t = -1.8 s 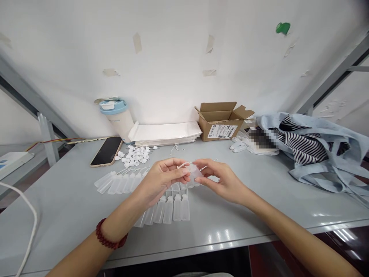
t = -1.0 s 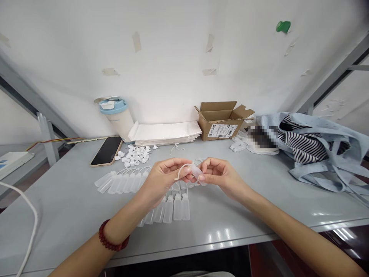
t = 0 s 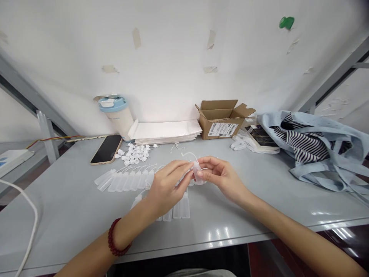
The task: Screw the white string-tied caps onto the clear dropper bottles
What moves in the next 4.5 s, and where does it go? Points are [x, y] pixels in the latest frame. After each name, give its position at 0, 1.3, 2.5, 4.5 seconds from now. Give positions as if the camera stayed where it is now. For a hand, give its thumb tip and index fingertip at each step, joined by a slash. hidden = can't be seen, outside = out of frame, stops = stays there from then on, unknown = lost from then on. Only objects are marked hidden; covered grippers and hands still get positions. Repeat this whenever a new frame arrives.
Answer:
clear dropper bottle with white string-tied cap: [197, 172] [196, 206] [193, 204] [194, 203]
left hand: [189, 171]/[198, 168] [195, 216]/[199, 201] [194, 220]/[191, 201] [171, 145]/[178, 145]
right hand: [198, 174]/[196, 165] [196, 201]/[200, 206] [195, 202]/[198, 202] unknown

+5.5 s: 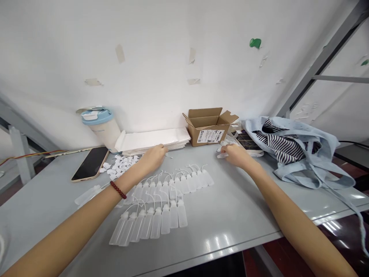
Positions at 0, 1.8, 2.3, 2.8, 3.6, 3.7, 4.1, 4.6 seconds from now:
clear dropper bottle: [222, 155] [187, 173] [187, 172] [187, 177] [188, 186] [191, 190] [192, 212] [191, 213]
white cap with string: hidden [184, 164] [184, 163] [184, 168] [186, 176] [189, 178] [190, 198] hidden
right hand: [230, 156]/[221, 154] [186, 177]/[183, 165] [188, 176]/[185, 165] [187, 180]/[184, 168] [185, 184]/[189, 178] [186, 186]/[193, 181] [190, 202]/[197, 206] [193, 212]/[201, 216]

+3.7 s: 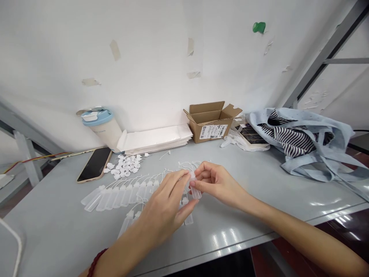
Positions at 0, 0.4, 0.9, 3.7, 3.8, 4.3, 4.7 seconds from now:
clear dropper bottle: [195, 188] [198, 209] [196, 211] stops
white cap with string: [192, 175] [195, 196] hidden [191, 199] stops
left hand: [193, 197]/[195, 177] [194, 216]/[200, 199] [193, 220]/[198, 210] unknown
right hand: [189, 184]/[196, 179] [195, 200]/[202, 204] [197, 210]/[207, 214] unknown

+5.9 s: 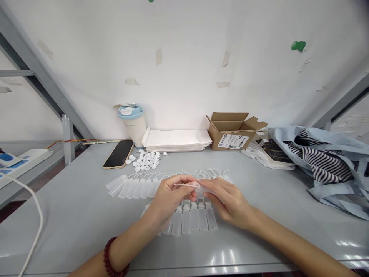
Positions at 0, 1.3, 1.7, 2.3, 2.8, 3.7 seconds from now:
clear dropper bottle: [205, 189] [205, 187] [210, 187] [226, 218] [224, 220] [220, 218]
clear dropper bottle: hidden hidden hidden hidden [252, 152] [226, 154]
white cap with string: [195, 185] [203, 179] [207, 175] [223, 202] [221, 203] [218, 204]
left hand: [198, 183]/[199, 184] [196, 191]/[204, 179] [204, 197]/[213, 181] [221, 225]/[229, 210] [220, 226]/[224, 217] [139, 156]/[141, 156]
right hand: [208, 193]/[197, 183] [206, 190]/[200, 180] [212, 183]/[207, 178] [234, 153]/[231, 171] [251, 152]/[246, 149] [229, 154]/[227, 152]

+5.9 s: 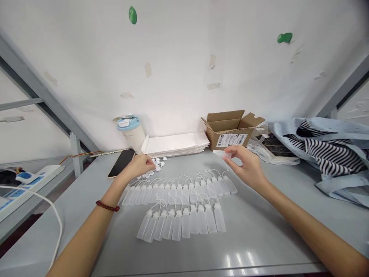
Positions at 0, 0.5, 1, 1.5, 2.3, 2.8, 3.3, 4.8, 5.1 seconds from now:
clear dropper bottle: [221, 154] [217, 159] [214, 160] [213, 161] [213, 161] [198, 186] [199, 187] [206, 181] [209, 178]
left hand: [153, 166]/[151, 170] [152, 169]/[151, 173] [146, 176]/[150, 174] [143, 171]/[149, 173] [149, 170]/[152, 173] [191, 181]/[190, 179] [191, 183]/[198, 184] [162, 167]/[166, 163] [165, 165]/[165, 167]
right hand: [224, 156]/[226, 154] [220, 163]/[225, 167] [219, 164]/[223, 169] [219, 165]/[221, 169] [218, 165]/[219, 165] [200, 193]/[200, 183] [201, 194]/[194, 178] [205, 185]/[202, 177] [208, 182]/[202, 173]

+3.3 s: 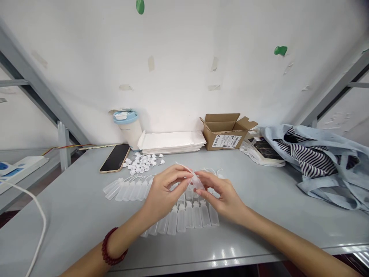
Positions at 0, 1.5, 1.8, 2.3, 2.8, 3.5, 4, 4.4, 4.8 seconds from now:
clear dropper bottle: [198, 183] [203, 177] [206, 175] [200, 178] [200, 184] [204, 190] [202, 187] [209, 189] [208, 187]
white cap with string: hidden hidden [160, 159] [186, 184] [191, 183] [194, 191] [194, 188] stops
left hand: [190, 178]/[197, 180] [159, 163]/[163, 160] [162, 162]/[161, 164] [187, 187]/[186, 187] [194, 185]/[193, 184] [197, 193]/[196, 196] [197, 190]/[196, 192] [199, 193]/[198, 193] [200, 192]/[200, 192]
right hand: [199, 190]/[193, 174] [203, 181]/[200, 174] [205, 179]/[200, 170] [202, 182]/[195, 174] [204, 186]/[192, 181] [203, 189]/[196, 185] [200, 188]/[198, 185] [200, 191]/[203, 194] [199, 189]/[200, 193]

